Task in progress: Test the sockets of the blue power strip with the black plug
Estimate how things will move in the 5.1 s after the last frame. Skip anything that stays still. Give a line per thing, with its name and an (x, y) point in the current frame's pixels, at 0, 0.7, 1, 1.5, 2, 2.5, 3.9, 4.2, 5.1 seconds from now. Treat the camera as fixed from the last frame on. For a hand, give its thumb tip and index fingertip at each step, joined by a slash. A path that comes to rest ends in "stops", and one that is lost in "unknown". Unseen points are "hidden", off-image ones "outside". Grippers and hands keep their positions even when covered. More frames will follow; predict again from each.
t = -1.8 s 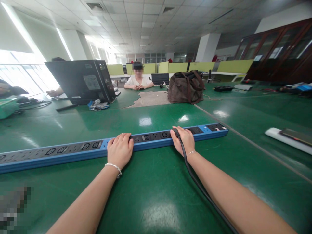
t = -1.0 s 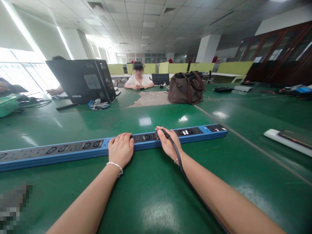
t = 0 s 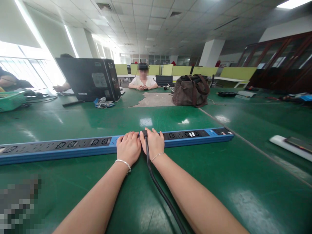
black plug with cable: (145, 134) (144, 133) (146, 133) (147, 134) (144, 137) (145, 138) stops
left hand: (138, 137)/(140, 135) (139, 137)/(140, 135) (139, 138)/(140, 135) (139, 138)/(140, 135) (139, 137)/(140, 134) (139, 138)/(139, 134) (145, 139)/(150, 132) stops
right hand: (141, 132)/(144, 130) (142, 132)/(145, 132) (144, 131)/(146, 133) (143, 132)/(145, 133) (142, 137)/(145, 129) (142, 139)/(146, 130) (154, 145)/(148, 135) stops

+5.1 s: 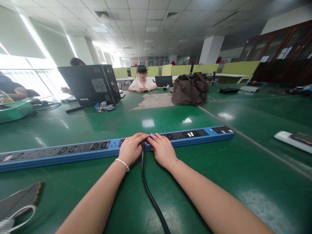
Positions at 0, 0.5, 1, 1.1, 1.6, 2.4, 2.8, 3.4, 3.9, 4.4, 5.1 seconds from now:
black plug with cable: (143, 142) (142, 142) (143, 142) (143, 142) (142, 140) (109, 137) (110, 139) (111, 145) stops
left hand: (143, 142)/(148, 136) (143, 141)/(147, 136) (144, 141)/(147, 136) (143, 141)/(147, 136) (142, 140)/(146, 136) (113, 139)/(114, 134) (113, 142)/(114, 137) (114, 146)/(117, 141) (115, 145)/(115, 140) (117, 147)/(115, 141) (116, 144)/(115, 139)

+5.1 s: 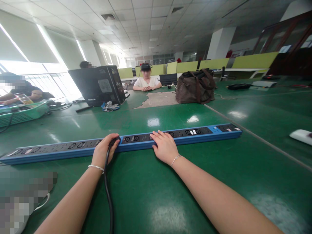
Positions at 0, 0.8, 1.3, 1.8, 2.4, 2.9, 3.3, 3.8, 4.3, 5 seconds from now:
black plug with cable: (115, 140) (115, 140) (115, 141) (115, 140) (93, 134) (76, 137) (85, 139) (87, 141) stops
left hand: (119, 141)/(118, 136) (118, 142)/(118, 137) (119, 143)/(119, 138) (119, 142)/(118, 134) (95, 135)/(88, 131) (81, 138)/(72, 134) (88, 141)/(84, 136) (89, 143)/(85, 137) (90, 143)/(85, 140) (90, 143)/(85, 140)

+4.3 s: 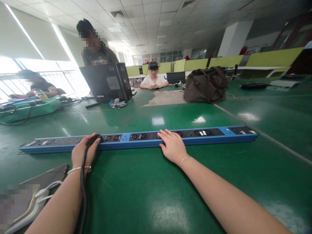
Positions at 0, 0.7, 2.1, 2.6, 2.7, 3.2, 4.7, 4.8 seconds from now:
black plug with cable: (96, 137) (96, 137) (96, 136) (110, 131) (117, 132) (122, 134) stops
left hand: (99, 139)/(94, 135) (99, 139)/(94, 135) (97, 137)/(92, 133) (110, 134)/(108, 129) (116, 135)/(114, 129) (122, 138)/(121, 132) (125, 138)/(124, 133) (125, 138)/(124, 133)

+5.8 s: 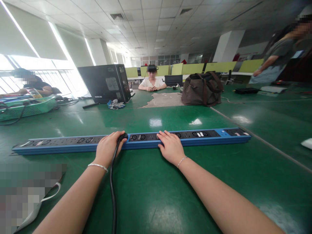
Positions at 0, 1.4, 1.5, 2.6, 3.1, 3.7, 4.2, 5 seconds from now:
black plug with cable: (123, 136) (123, 136) (123, 136) (148, 132) (150, 135) (148, 137) stops
left hand: (126, 139)/(124, 134) (124, 138)/(124, 134) (125, 138)/(124, 134) (148, 134)/(147, 130) (150, 137)/(150, 132) (146, 140)/(149, 133) stops

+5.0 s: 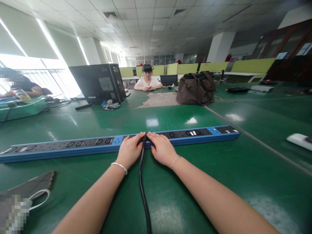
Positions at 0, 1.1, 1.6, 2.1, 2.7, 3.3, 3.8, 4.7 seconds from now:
black plug with cable: (144, 138) (142, 137) (142, 137) (143, 137) (143, 137) (153, 129) (184, 128) (181, 133)
right hand: (153, 146)/(146, 135) (141, 141)/(141, 133) (144, 140)/(142, 132) (146, 139)/(142, 131) (146, 139)/(143, 131) (154, 131)/(153, 123) (186, 129)/(184, 124) (182, 135)/(179, 128)

